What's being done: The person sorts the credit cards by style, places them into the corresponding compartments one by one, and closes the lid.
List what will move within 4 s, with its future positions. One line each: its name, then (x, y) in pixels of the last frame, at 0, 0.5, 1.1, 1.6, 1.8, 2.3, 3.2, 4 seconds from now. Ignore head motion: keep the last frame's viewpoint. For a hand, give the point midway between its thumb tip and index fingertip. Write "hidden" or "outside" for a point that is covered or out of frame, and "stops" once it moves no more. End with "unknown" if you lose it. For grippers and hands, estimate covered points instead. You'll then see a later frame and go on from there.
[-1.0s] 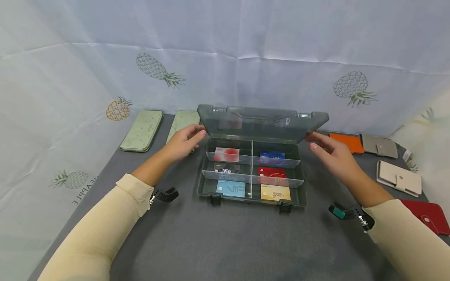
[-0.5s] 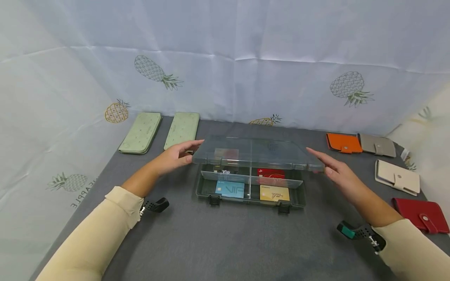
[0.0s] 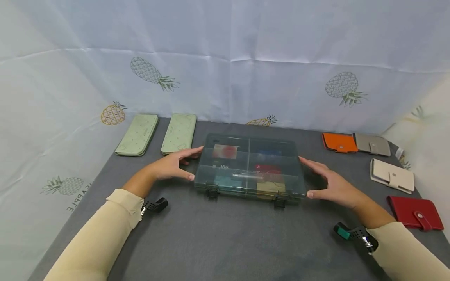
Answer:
left hand: (198, 163) (193, 168) (207, 189) (208, 190) (209, 189) (210, 186) (276, 205) (279, 200)
right hand: (304, 176) (300, 174) (217, 192) (214, 191) (213, 190) (214, 188) (283, 204) (282, 201)

